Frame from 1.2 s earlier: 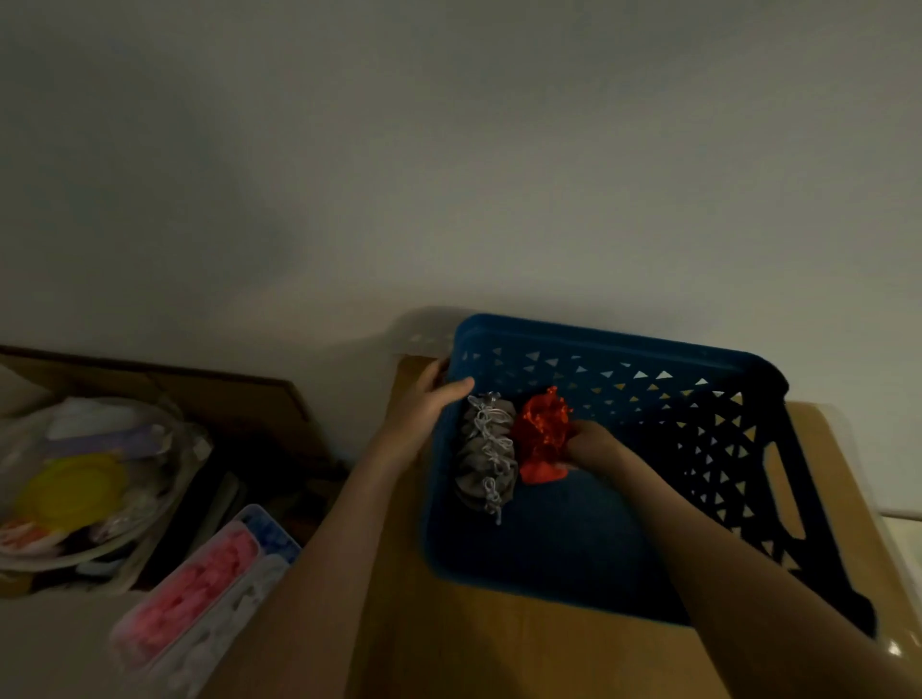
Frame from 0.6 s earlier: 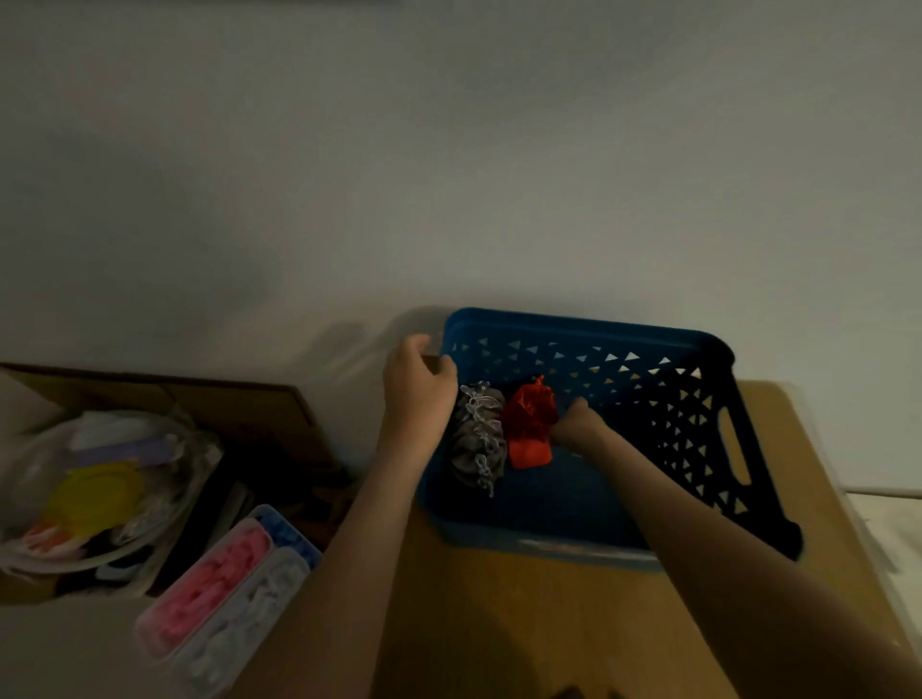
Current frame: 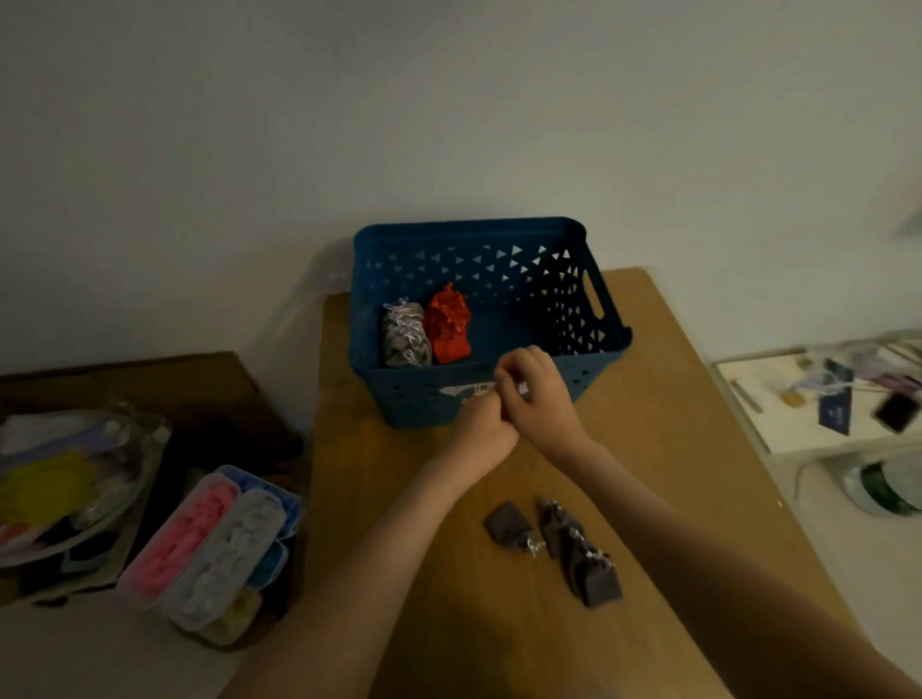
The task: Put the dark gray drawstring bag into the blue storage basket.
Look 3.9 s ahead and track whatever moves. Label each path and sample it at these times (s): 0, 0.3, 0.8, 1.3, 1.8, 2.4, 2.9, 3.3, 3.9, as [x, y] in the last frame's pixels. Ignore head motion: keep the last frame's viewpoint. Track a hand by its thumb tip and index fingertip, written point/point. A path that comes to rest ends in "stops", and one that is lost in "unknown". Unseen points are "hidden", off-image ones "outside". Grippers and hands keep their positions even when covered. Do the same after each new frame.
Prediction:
bunch of dark gray drawstring bags: [579, 553] [579, 553] [578, 552] [555, 530] [582, 510] [509, 483] [448, 329] [476, 295] [483, 318]
single dark gray drawstring bag: [510, 527] [510, 527] [531, 531] [524, 555] [532, 552] [490, 482] hidden hidden hidden
left hand: [515, 407]/[520, 400] [496, 526]/[530, 492] [501, 521]/[524, 484] [518, 518]/[537, 502] [515, 532]/[515, 504] [491, 467]/[494, 470] [428, 327]/[430, 327] [411, 264]/[420, 266] [448, 306]/[457, 307]
right hand: [495, 369]/[498, 378] [582, 569]/[588, 513] [608, 565]/[591, 556] [566, 545]/[573, 527] [583, 532]/[571, 514] [508, 501]/[497, 486] [455, 348]/[445, 337] [490, 313]/[480, 305] [488, 326]/[492, 332]

